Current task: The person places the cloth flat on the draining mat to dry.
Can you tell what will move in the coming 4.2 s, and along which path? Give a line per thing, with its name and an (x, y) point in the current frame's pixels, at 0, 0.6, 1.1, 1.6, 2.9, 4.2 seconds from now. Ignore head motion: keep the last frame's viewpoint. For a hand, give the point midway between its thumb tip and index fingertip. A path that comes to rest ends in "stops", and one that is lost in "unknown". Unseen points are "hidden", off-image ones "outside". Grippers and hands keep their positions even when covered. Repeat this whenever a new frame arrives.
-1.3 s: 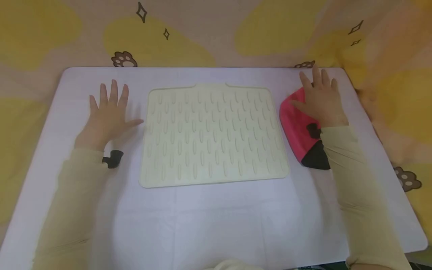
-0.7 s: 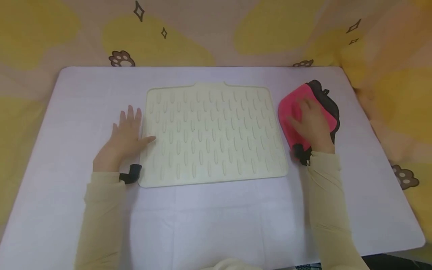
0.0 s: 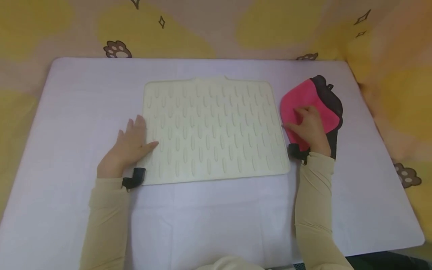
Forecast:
pink cloth with dark trim: (312, 110) (312, 111) (313, 112) (306, 111) (286, 110) (264, 114)
right hand: (288, 116) (290, 118) (296, 115) (297, 111) (284, 107) (265, 108)

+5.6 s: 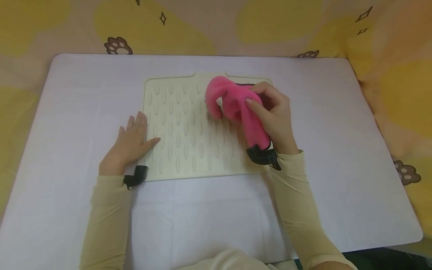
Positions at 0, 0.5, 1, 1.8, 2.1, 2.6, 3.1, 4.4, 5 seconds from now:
pink cloth with dark trim: (238, 107) (218, 104) (214, 108) (202, 119) (202, 120) (201, 121) (205, 122) stops
right hand: (243, 96) (229, 85) (224, 91) (208, 127) (205, 131) (205, 133) (227, 109) (228, 116) (229, 116)

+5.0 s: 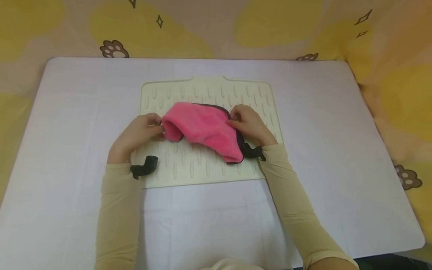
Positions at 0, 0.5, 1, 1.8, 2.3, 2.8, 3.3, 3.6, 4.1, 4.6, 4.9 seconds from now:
pink cloth with dark trim: (204, 127) (205, 126) (209, 120) (204, 125) (193, 138) (204, 130) (202, 131) (203, 131) (203, 117) (205, 109) (205, 111)
left hand: (161, 129) (155, 119) (160, 114) (151, 117) (137, 128) (155, 118) (153, 120) (154, 120) (155, 102) (155, 87) (154, 89)
right hand: (227, 120) (237, 109) (242, 104) (241, 107) (242, 110) (249, 109) (248, 111) (246, 110) (247, 98) (248, 86) (248, 89)

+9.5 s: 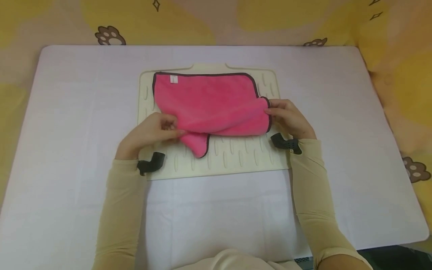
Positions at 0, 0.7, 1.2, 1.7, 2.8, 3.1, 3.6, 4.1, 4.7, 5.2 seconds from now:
pink cloth with dark trim: (209, 106) (209, 111) (210, 113) (210, 115) (210, 116) (209, 116) (210, 119) (209, 120) (207, 120) (206, 122)
left hand: (174, 135) (185, 154) (173, 149) (185, 161) (173, 151) (173, 150) (165, 142) (167, 135) (158, 139) (154, 154)
right hand: (261, 112) (252, 134) (261, 124) (261, 124) (261, 125) (259, 127) (260, 126) (259, 126) (261, 132) (267, 153)

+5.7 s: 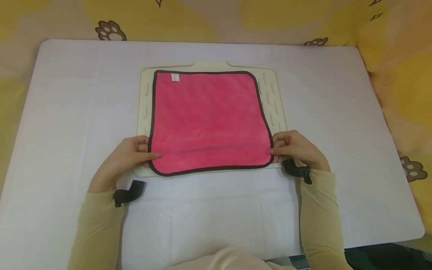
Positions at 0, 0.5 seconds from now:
left hand: (155, 153) (154, 143)
right hand: (269, 153) (263, 124)

